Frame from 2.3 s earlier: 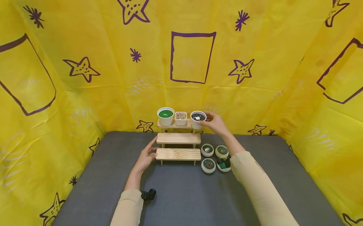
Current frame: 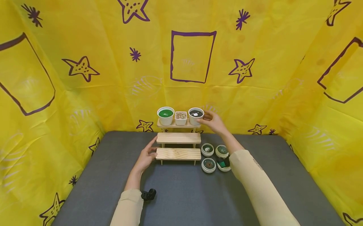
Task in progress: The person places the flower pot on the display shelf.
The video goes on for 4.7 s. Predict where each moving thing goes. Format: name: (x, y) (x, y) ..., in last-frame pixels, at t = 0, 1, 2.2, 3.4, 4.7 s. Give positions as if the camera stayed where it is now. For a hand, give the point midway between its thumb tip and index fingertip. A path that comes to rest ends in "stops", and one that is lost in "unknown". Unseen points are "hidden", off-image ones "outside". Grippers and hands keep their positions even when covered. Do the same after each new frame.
right hand: (199, 115) (223, 128) (245, 152) (243, 166) (242, 166)

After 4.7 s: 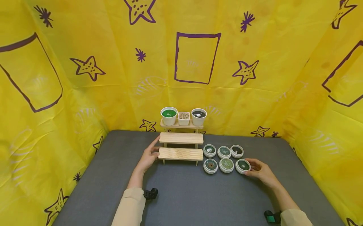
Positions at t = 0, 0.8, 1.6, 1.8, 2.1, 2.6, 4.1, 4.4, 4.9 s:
small round white pot with dark green filling: (243, 166) (244, 165) (236, 153) (231, 150) (224, 147) (212, 142) (180, 136) (175, 135) (170, 134)
right hand: (244, 168) (244, 166) (237, 154) (232, 151) (224, 147) (212, 142) (178, 137) (173, 135) (168, 134)

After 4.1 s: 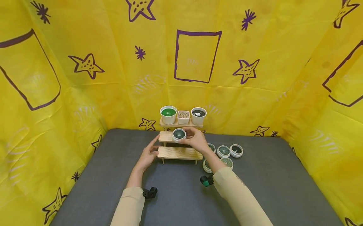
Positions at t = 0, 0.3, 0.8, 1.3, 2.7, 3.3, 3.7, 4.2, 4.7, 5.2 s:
small round white pot with dark green filling: (179, 136) (174, 134) (170, 133) stops
right hand: (178, 136) (173, 135) (168, 133) (165, 132) (178, 134) (194, 140) (208, 144) (225, 150) (235, 159) (231, 164)

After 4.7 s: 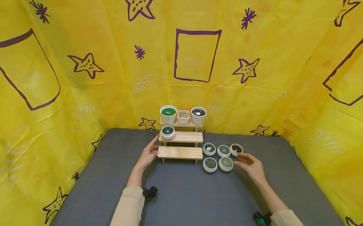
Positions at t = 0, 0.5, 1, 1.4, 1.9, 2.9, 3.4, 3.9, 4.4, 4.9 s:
small round white pot with light green filling: (226, 164) (226, 164) (226, 164) (226, 163) (226, 164) (226, 163) (227, 161) (223, 155) (216, 147) (207, 140)
right hand: (235, 159) (231, 164) (229, 164) (227, 164) (226, 164) (226, 163) (227, 161) (223, 156) (216, 148) (206, 141)

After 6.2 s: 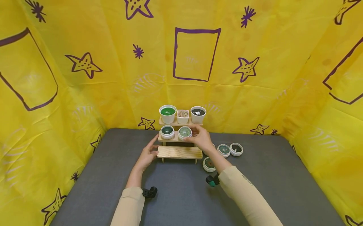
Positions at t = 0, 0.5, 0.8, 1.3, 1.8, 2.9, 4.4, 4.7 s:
right hand: (183, 134) (181, 133) (181, 133) (180, 132) (180, 132) (204, 145) (210, 164) (210, 165)

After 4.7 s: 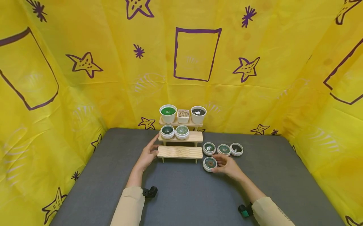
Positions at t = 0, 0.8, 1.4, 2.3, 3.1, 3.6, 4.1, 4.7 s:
small round white pot with teal filling and brown center: (210, 164) (210, 164) (211, 163) (211, 156) (209, 145) (206, 138) (202, 135) (198, 133)
right hand: (210, 165) (209, 166) (210, 164) (210, 157) (209, 145) (205, 139) (201, 136) (197, 132)

